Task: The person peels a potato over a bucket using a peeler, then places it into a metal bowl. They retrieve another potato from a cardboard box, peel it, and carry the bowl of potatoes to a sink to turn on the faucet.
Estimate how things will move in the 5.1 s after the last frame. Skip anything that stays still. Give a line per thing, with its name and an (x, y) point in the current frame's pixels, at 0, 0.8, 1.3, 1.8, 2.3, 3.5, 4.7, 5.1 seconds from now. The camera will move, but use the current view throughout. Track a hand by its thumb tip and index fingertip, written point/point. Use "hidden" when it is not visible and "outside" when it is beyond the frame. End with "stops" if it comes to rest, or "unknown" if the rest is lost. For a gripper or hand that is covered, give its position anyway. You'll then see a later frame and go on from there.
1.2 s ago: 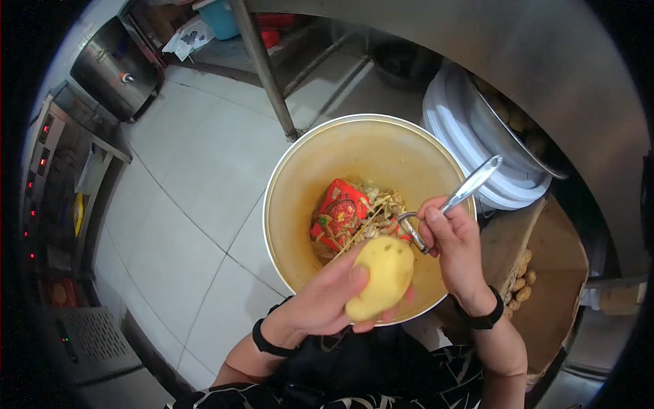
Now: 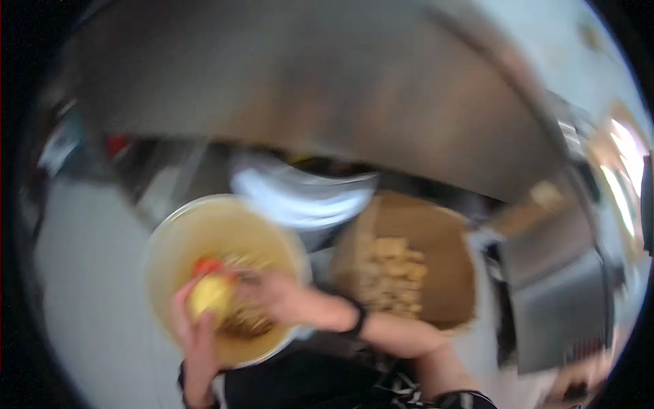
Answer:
peeled yellow potato: (211, 297) (357, 176) (330, 164) hidden hidden hidden hidden hidden
metal peeler: (248, 278) (377, 180) (334, 178) (486, 260) hidden (412, 323) hidden hidden
white bucket with yellowed inside: (227, 278) (231, 279) (230, 277) (216, 279) (185, 235) (151, 321) (151, 321) hidden
cardboard box of potatoes: (407, 266) (407, 266) (407, 266) (407, 266) (412, 277) (418, 309) (534, 363) (534, 363)
large metal bowl: (312, 166) (312, 166) (312, 166) (312, 166) (312, 166) (291, 327) hidden hidden
left hand: (205, 310)/(193, 284) (191, 353)/(179, 336) (182, 341)/(186, 327) (185, 342)/(194, 337) (176, 285)/(178, 277) (300, 363)/(302, 349) unknown
right hand: (246, 302)/(228, 287) (355, 189)/(373, 161) (347, 181)/(335, 154) (498, 262)/(494, 241) (424, 343)/(421, 337) (412, 319)/(409, 313) unknown

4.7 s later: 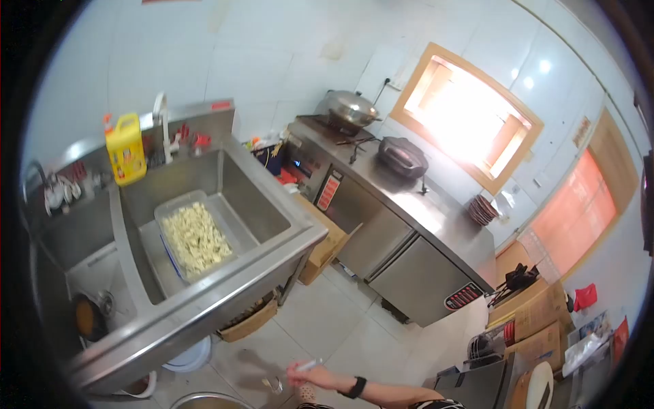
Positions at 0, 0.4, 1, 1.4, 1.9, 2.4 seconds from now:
metal peeler: hidden hidden (212, 121) (202, 135) (197, 138) hidden
large metal bowl: (163, 390) outside (84, 255) (67, 206) (56, 216) hidden

